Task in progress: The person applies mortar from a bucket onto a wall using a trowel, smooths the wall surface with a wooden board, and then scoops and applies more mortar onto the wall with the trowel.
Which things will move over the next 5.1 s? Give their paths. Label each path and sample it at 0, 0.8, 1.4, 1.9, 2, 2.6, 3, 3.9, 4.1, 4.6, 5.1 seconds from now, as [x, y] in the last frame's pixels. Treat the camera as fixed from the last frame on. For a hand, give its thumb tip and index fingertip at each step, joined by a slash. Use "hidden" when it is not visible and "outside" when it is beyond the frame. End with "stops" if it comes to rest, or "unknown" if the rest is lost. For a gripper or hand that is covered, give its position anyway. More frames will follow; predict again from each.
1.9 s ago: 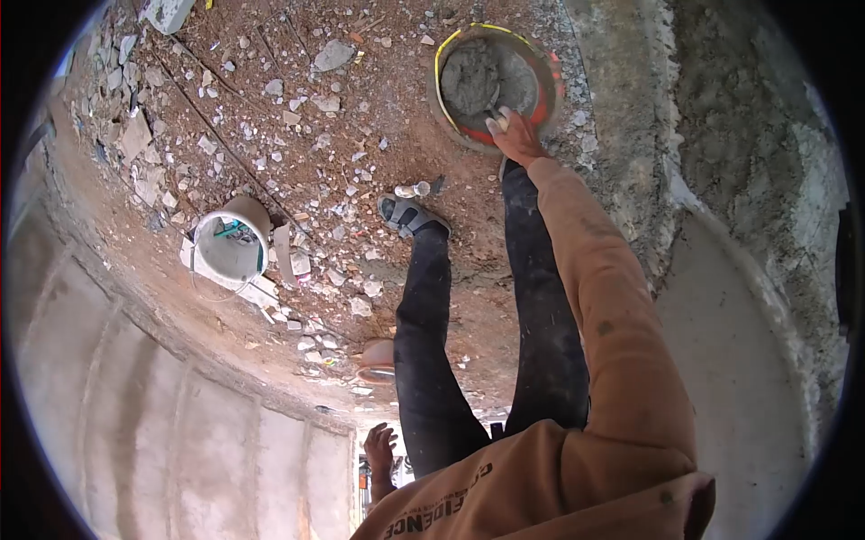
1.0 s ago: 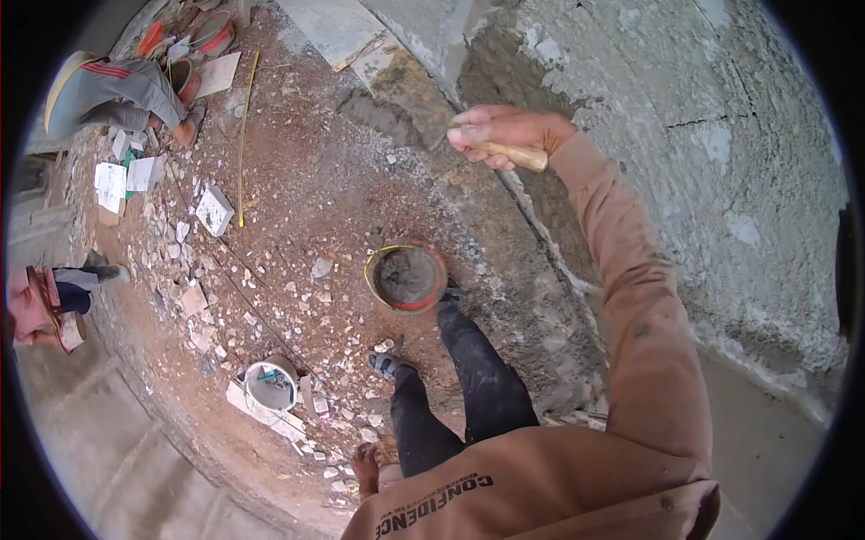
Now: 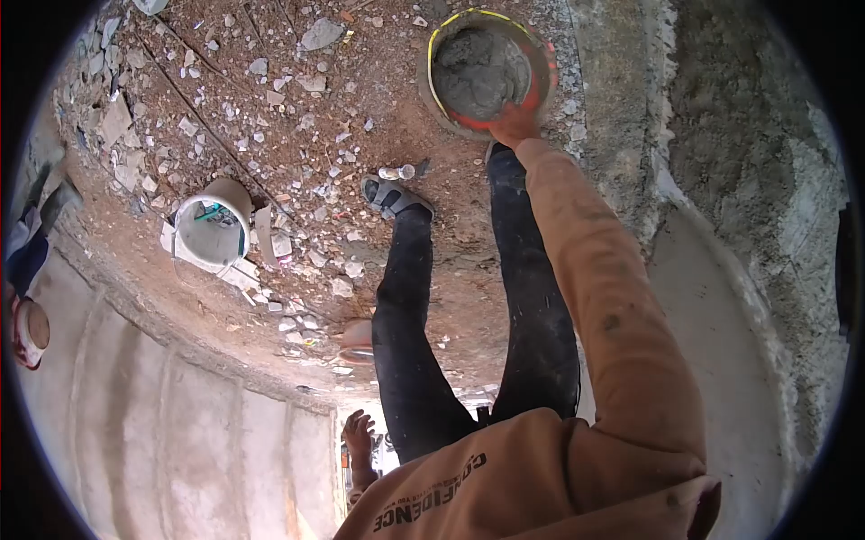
wooden-handled steel trowel: [492, 105] [792, 196] hidden [671, 143] [606, 117] [503, 97] hidden hidden hidden hidden hidden
left hand: [364, 417]/[362, 410] [367, 411]/[361, 397] [385, 408]/[380, 393] [389, 412]/[383, 397] [375, 410]/[371, 397] [373, 410]/[372, 401] [362, 416]/[359, 402] [426, 414]/[415, 396] [414, 442]/[399, 422] [402, 422]/[392, 406] [381, 425]/[378, 411]
right hand: [497, 117]/[506, 106] [780, 280]/[779, 207] unknown

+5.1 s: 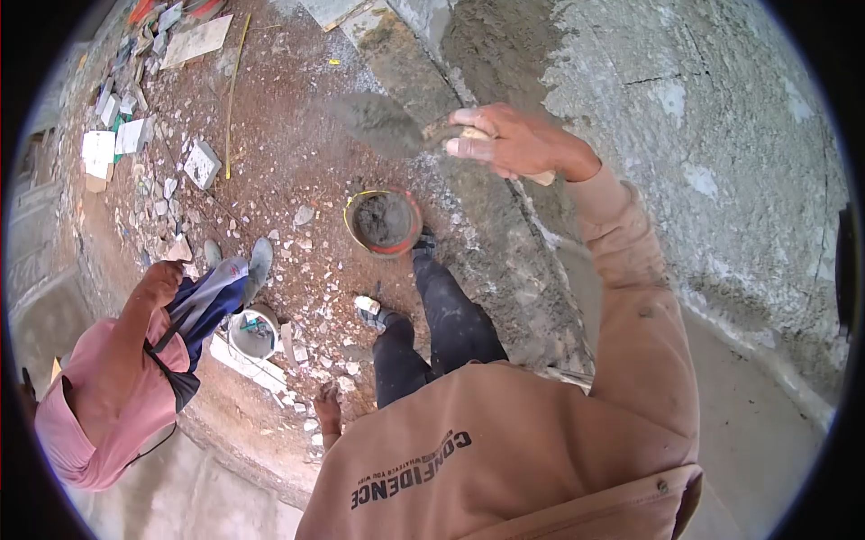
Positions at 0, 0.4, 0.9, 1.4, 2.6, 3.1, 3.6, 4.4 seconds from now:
wooden-handled steel trowel: [432, 135] [567, 87] [454, 231] [405, 294] [374, 201] [293, 174] [240, 106] [253, 81]
orange mortar bucket with yellow handle: [384, 220] [384, 220] [384, 220] [384, 220] [346, 190] [266, 134] [227, 64] [286, 52]
left hand: [333, 389]/[333, 383] [328, 405]/[327, 399] [249, 380]/[248, 371] [239, 266]/[241, 259] [325, 192]/[322, 186] [221, 134]/[220, 128] [190, 58]/[202, 48] [250, 25]/[255, 21]
right hand: [458, 153]/[458, 129] [562, 89]/[564, 100] [430, 399]/[434, 387] [395, 316]/[404, 311] [367, 212]/[372, 213] [280, 189]/[284, 198] [222, 125]/[231, 126] [243, 81]/[233, 98]

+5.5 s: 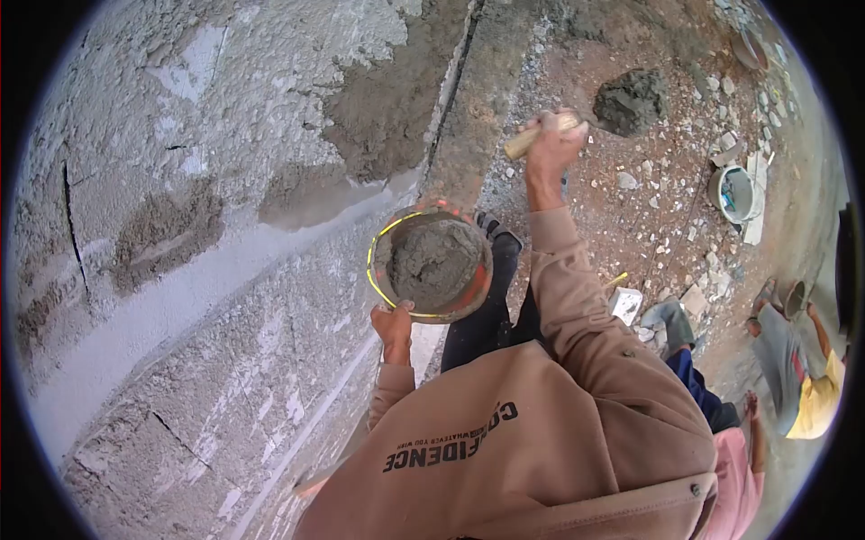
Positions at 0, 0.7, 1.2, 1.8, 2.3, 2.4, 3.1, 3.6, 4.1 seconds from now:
wooden-handled steel trowel: [588, 119] [490, 222] [501, 222] [572, 31] [423, 20] [455, 55] [516, 206] [588, 26] outside
orange mortar bucket with yellow handle: [432, 262] [436, 250] [459, 217] [452, 190] [446, 206] [453, 203] [460, 184] [462, 165] [460, 191]
left hand: [408, 306]/[402, 296] [412, 291]/[407, 282] [432, 260]/[427, 247] [428, 243]/[418, 234] [428, 250]/[418, 243] [428, 247]/[418, 237] [426, 227]/[421, 215] [437, 218]/[424, 209] [446, 238]/[434, 232]
right hand: [547, 115]/[557, 113] [512, 253]/[516, 256] [519, 240]/[516, 238] [548, 52]/[552, 48] [412, 57]/[418, 53] [462, 99]/[463, 94] [534, 228]/[533, 225] [572, 46]/[574, 42] [396, 8]/[403, 4]

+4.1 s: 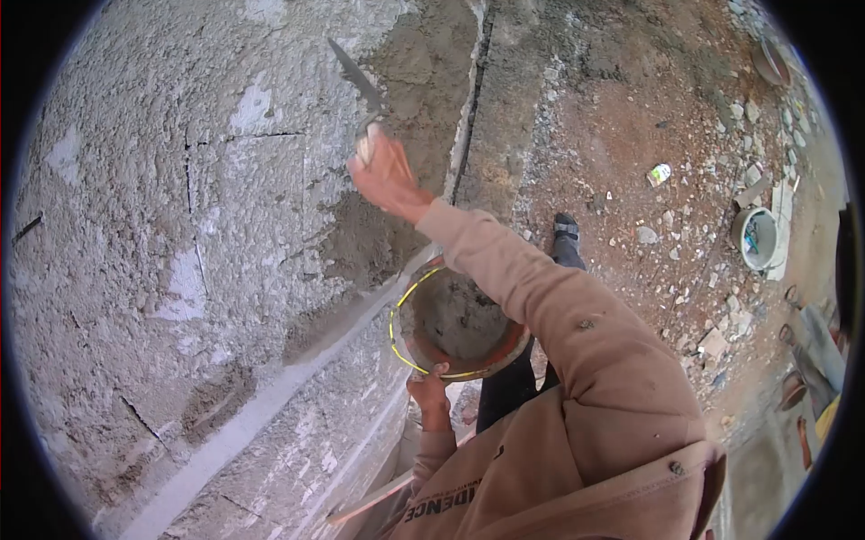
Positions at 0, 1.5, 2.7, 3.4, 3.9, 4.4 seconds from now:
wooden-handled steel trowel: [368, 108] [565, 198] [510, 282] [513, 307] [593, 36] [437, 170]
orange mortar bucket with yellow handle: [459, 317] [488, 240] [467, 303] [441, 304] [448, 290] [458, 303]
left hand: [445, 366]/[435, 358] [455, 298]/[445, 285] [436, 356]/[431, 344] [415, 357]/[404, 343] [422, 353]/[412, 343] [429, 359]/[421, 348]
right hand: [364, 155]/[374, 143] [580, 234]/[575, 223] [535, 310]/[545, 315] [532, 341]/[528, 329] [531, 45]/[544, 42] [440, 248]/[446, 237]

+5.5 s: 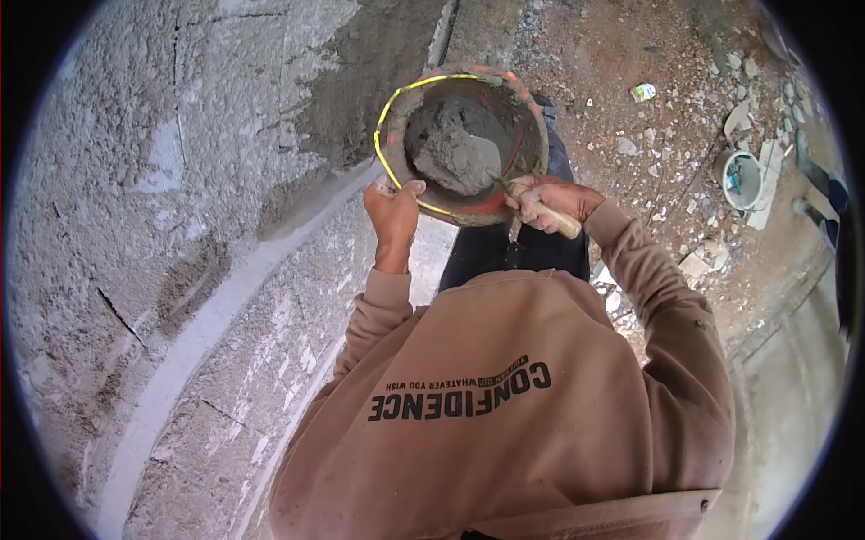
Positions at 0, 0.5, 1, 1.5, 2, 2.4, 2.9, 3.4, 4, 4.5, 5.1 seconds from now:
wooden-handled steel trowel: [495, 182] outside outside [485, 140] [490, 193] [516, 73] outside outside outside outside [514, 57]
orange mortar bucket with yellow handle: [462, 144] [445, 114] [438, 133] [449, 141] [470, 152] [455, 109] [448, 102] [459, 117] [458, 131] [456, 132] [486, 101]
left hand: [421, 183]/[417, 170] [412, 161]/[400, 150] [417, 168]/[406, 161] [407, 192]/[400, 178] [421, 181]/[418, 168] [422, 145]/[411, 134] [421, 142]/[409, 136] [436, 157]/[428, 154] [437, 169]/[425, 164] [431, 175]/[423, 170] [477, 115]/[467, 113]
right hand: [527, 214]/[519, 206] outside outside [515, 181]/[516, 162] [505, 217]/[501, 213] [552, 63]/[546, 52] outside outside outside outside [520, 41]/[529, 40]

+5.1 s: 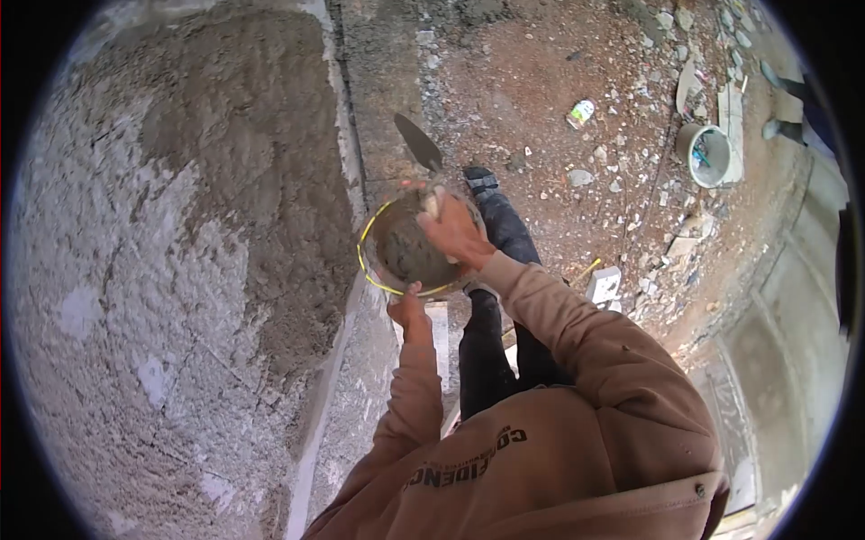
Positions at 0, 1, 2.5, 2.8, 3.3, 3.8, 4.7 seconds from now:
wooden-handled steel trowel: [430, 165] [476, 131] stops
orange mortar bucket with yellow handle: [420, 242] [465, 113] stops
left hand: [416, 284]/[406, 281] [396, 317]/[392, 311] outside unknown
right hand: [425, 213]/[434, 196] [524, 287]/[537, 267] [758, 160]/[749, 163] [780, 72]/[776, 79] unknown

